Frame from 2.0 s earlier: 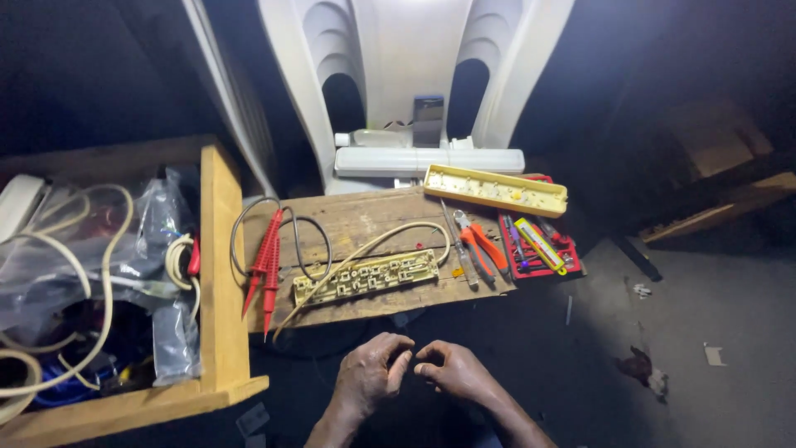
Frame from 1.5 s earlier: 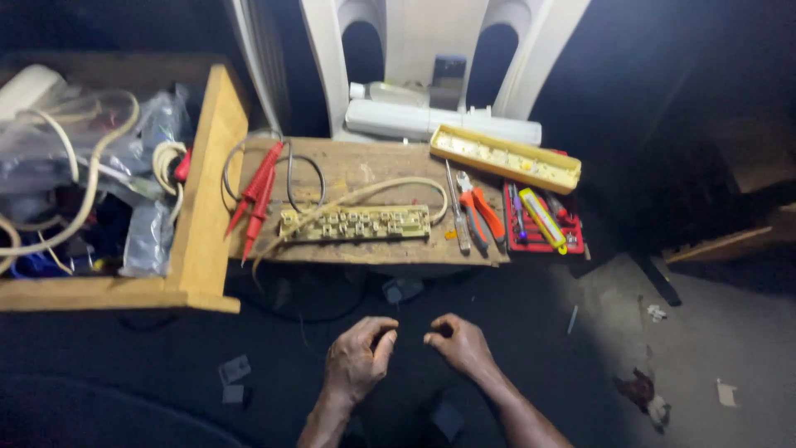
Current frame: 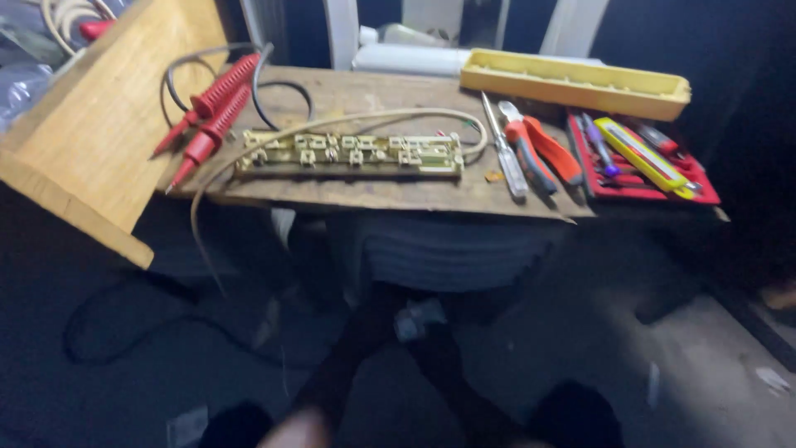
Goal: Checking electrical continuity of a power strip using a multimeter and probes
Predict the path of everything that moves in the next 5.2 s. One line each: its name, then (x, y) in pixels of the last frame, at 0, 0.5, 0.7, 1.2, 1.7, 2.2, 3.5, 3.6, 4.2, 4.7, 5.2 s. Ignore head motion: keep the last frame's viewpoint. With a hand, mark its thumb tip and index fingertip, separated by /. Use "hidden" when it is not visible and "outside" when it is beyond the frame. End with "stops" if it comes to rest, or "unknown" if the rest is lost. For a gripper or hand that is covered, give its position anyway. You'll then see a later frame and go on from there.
white plug adapter: (420, 320) (419, 316) (423, 314) (418, 320) (398, 310) (438, 397) (438, 397) (438, 397) (438, 397) hidden hidden
left hand: (417, 276)/(422, 259) (429, 297)/(425, 273) (398, 327)/(398, 307) (392, 276)/(381, 264) (392, 314)/(401, 315) (385, 356)/(389, 351) (330, 257)/(344, 244) (358, 197)/(370, 185) (319, 228)/(331, 222) (189, 188)/(197, 173) (205, 219)/(210, 203)
right hand: (397, 292)/(412, 274) (400, 329)/(412, 319) (404, 328)/(416, 320) (418, 329)/(425, 327) (427, 291)/(416, 292) (406, 311)/(397, 318) (469, 203)/(473, 188) (458, 187)/(467, 166) (452, 199)/(452, 174) (427, 212)/(425, 188) (417, 224)/(424, 197)

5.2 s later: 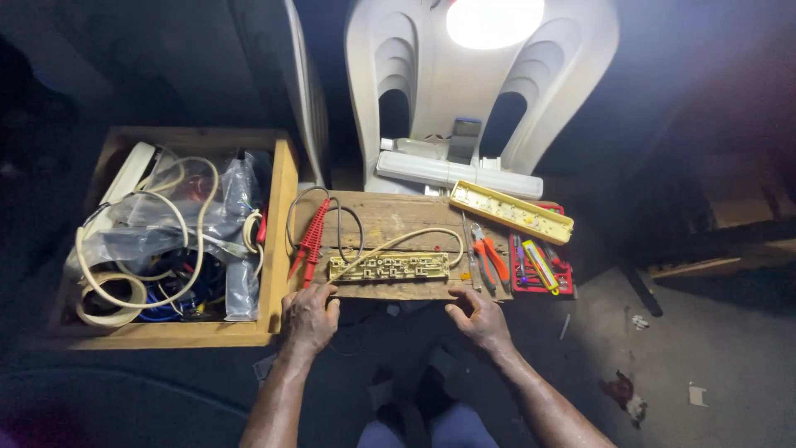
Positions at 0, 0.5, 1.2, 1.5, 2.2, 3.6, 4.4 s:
left hand: (337, 302)/(336, 291) (337, 296)/(340, 288) (348, 311)/(349, 284) (347, 309)/(348, 286) (348, 305)/(348, 282) (350, 307)/(346, 290) (363, 305)/(357, 285)
right hand: (448, 308)/(450, 290) (445, 298)/(452, 281) (438, 299)/(448, 252) (439, 298)/(450, 249) (443, 296)/(455, 251) (452, 299)/(456, 260) (483, 257)/(479, 244)

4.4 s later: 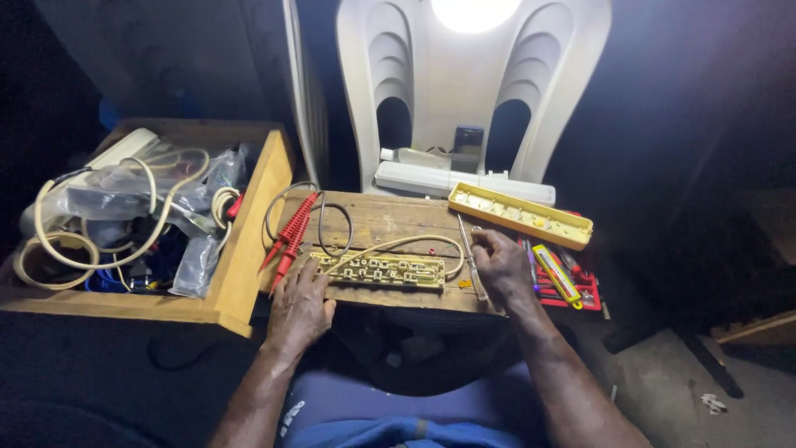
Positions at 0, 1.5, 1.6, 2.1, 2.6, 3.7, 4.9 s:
clear-handled tester screwdriver: (470, 259) (470, 259) (470, 251) (508, 240) (468, 245) stops
left hand: (334, 305)/(329, 280) (424, 281)/(409, 255) stops
right hand: (475, 246)/(471, 233) (468, 273)/(475, 251) (472, 268)/(478, 247) (490, 224)/(500, 215) (465, 221)/(473, 213) (440, 229)/(463, 225) (459, 230)/(463, 218)

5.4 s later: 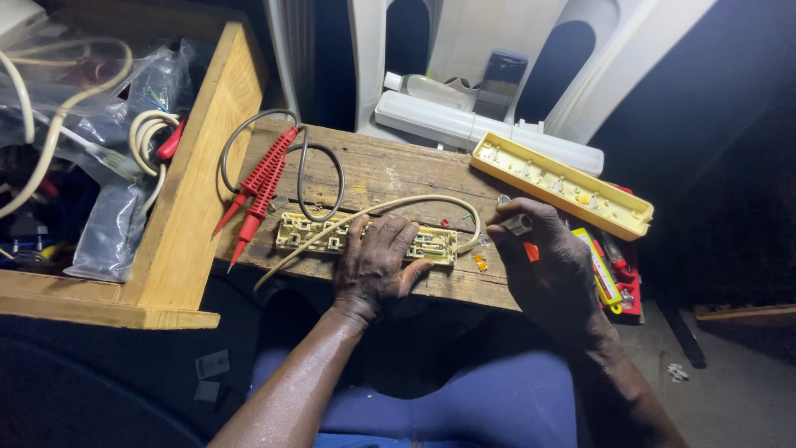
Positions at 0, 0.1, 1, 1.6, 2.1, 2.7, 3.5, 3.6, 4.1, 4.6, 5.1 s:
clear-handled tester screwdriver: (494, 233) (491, 234) (486, 238) (475, 237) (473, 236) (485, 241) (484, 239) (479, 240) (481, 241) (481, 244) (498, 225)
right hand: (494, 229)/(502, 209) (493, 229)/(503, 207) (487, 230)/(489, 211) (499, 239)/(486, 219) (510, 257)/(484, 240) (490, 240)/(480, 227) (486, 232)/(511, 217) (493, 247)/(501, 239) (490, 235)/(490, 236) (501, 250)/(491, 226) (512, 214)/(523, 207)

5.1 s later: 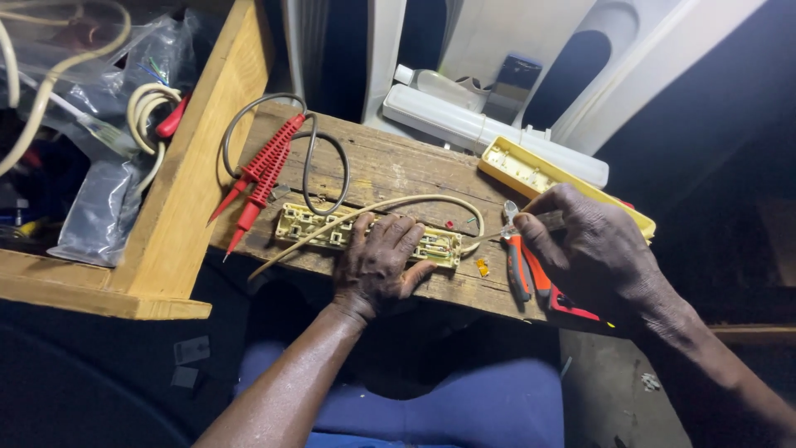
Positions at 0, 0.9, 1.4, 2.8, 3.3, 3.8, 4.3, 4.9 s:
clear-handled tester screwdriver: (507, 231) (507, 232) (503, 231) (501, 232) (489, 233) (491, 227) (492, 237) (483, 233)
right hand: (524, 222)/(535, 216) (519, 225)/(530, 219) (514, 223)/(527, 214) (511, 221)/(524, 214) (493, 226)/(493, 214) (505, 203)/(515, 200) (507, 243)/(501, 236) (551, 171)/(504, 210)

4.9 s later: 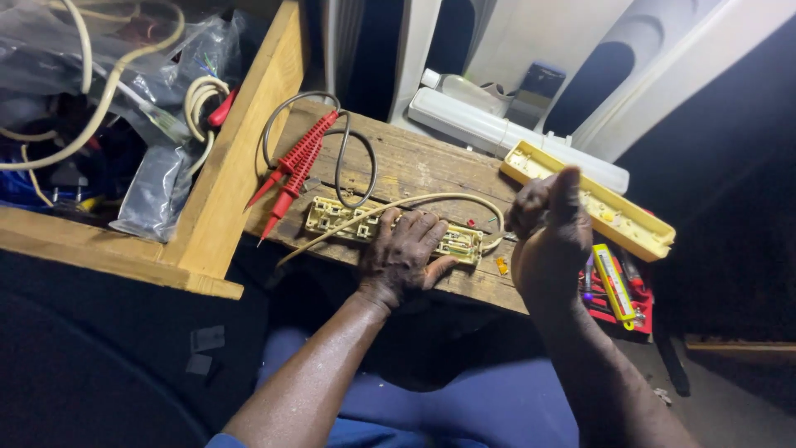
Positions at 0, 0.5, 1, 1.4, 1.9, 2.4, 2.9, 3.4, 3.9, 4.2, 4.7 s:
clear-handled tester screwdriver: (510, 229) (509, 221) (518, 219) (508, 227) (516, 219) (516, 213) (520, 212) (527, 211) (526, 213) (511, 221) (511, 220)
right hand: (580, 172)/(531, 208) (561, 159)/(522, 182) (578, 159)/(528, 177) (569, 157)/(533, 198) (576, 158)/(541, 195) (573, 163)/(530, 183) (582, 154)/(537, 184) (603, 149)/(559, 180) (592, 148)/(554, 186) (563, 141)/(528, 192) (525, 152)/(517, 199)

